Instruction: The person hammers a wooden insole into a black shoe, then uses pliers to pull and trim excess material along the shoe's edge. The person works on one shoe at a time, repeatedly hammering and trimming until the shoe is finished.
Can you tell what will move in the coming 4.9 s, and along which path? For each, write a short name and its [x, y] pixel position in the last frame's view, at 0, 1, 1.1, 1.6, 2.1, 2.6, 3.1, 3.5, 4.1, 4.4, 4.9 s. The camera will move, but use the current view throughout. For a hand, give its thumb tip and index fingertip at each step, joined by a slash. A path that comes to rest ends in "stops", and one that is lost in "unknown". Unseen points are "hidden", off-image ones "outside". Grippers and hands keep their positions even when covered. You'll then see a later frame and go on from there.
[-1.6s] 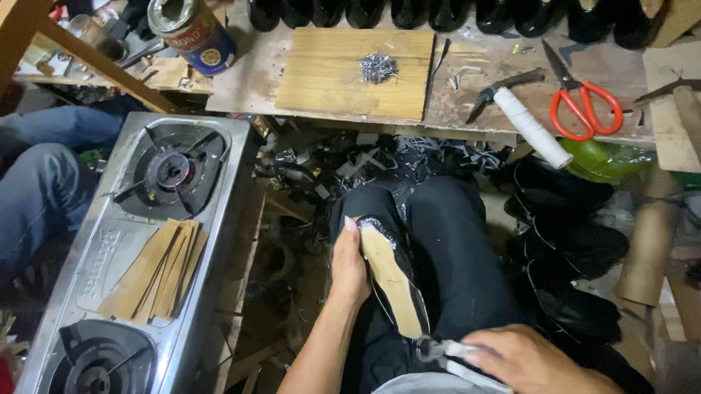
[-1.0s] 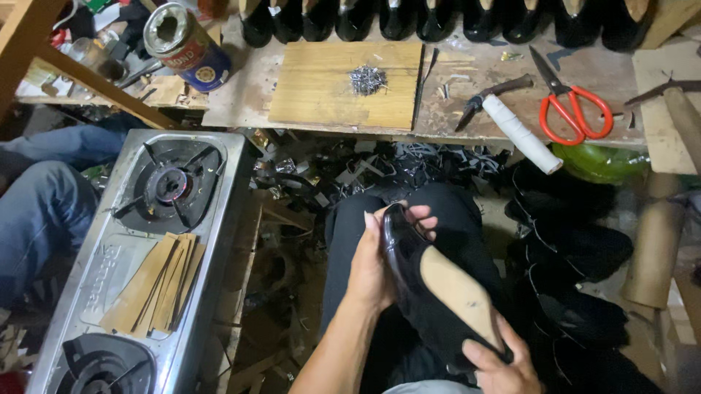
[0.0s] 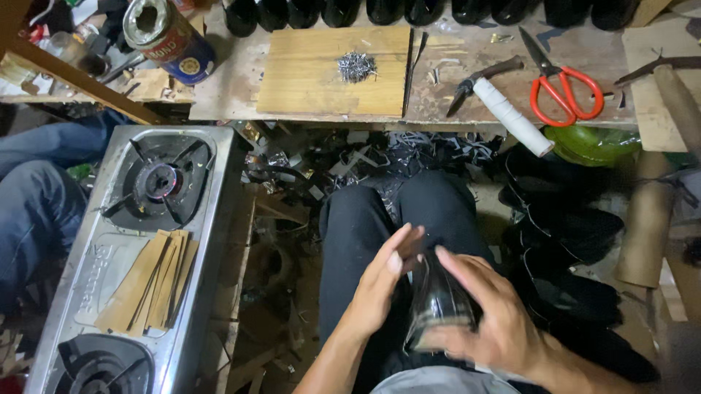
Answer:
black shoe on a last with tan insole: [438, 301] [434, 310] [434, 309] [441, 303] [442, 309] [435, 305] [426, 305] [406, 293] [414, 298] [425, 298] [410, 295]
pliers with white-wrapped handles: hidden [494, 363] [494, 363] [494, 363] [494, 363] [494, 363] [494, 363] [486, 356] [478, 308] [471, 295] [459, 263]
left hand: [397, 261]/[411, 229] [451, 321]/[432, 232] [450, 317]/[430, 232] [456, 321]/[436, 233] [456, 318]/[437, 232] [445, 313]/[425, 232] [446, 303]/[418, 221] [410, 261]/[373, 213] [422, 269]/[389, 218] [432, 283]/[398, 225] [414, 261]/[380, 217]
right hand: [444, 333]/[448, 260] [463, 283]/[449, 257] [466, 283]/[451, 259] [472, 261]/[464, 242] [478, 286]/[462, 263] [458, 267]/[453, 248] [445, 285]/[437, 248] [483, 369]/[476, 333] [486, 334]/[482, 321] [477, 307]/[462, 304] [452, 271]/[458, 264]

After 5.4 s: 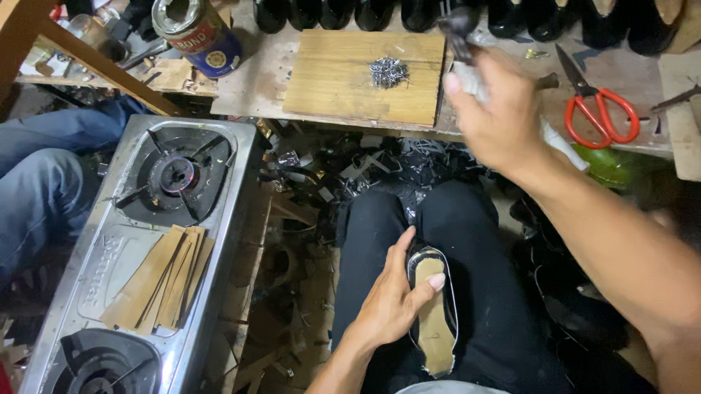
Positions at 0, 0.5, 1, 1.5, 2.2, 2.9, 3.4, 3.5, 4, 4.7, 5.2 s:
black shoe on a last with tan insole: [434, 310] [430, 308] [476, 301] [470, 303] [433, 295] [447, 290] [447, 292] [443, 292] [437, 301] [443, 297] [459, 301]
pliers with white-wrapped handles: [466, 68] [460, 172] [548, 328] [554, 312] [459, 286] [495, 292] [494, 291] [480, 291] [496, 317] [488, 320] [523, 326]
left hand: [438, 280]/[408, 229] [435, 285]/[402, 226] [484, 319]/[461, 246] [487, 321]/[466, 249] [442, 275]/[424, 224] [457, 285]/[441, 230] [456, 286]/[445, 228] [450, 283]/[438, 225] [433, 274]/[423, 230] [436, 292]/[436, 250] [463, 312]/[460, 254]
right hand: [444, 80]/[449, 59] [449, 177]/[448, 183] [552, 338]/[561, 349] [550, 322]/[562, 337] [448, 286]/[457, 270] [493, 303]/[479, 293] [483, 297]/[480, 297] [469, 296]/[460, 284] [497, 320]/[482, 313] [480, 322]/[469, 325] [509, 329]/[492, 328]

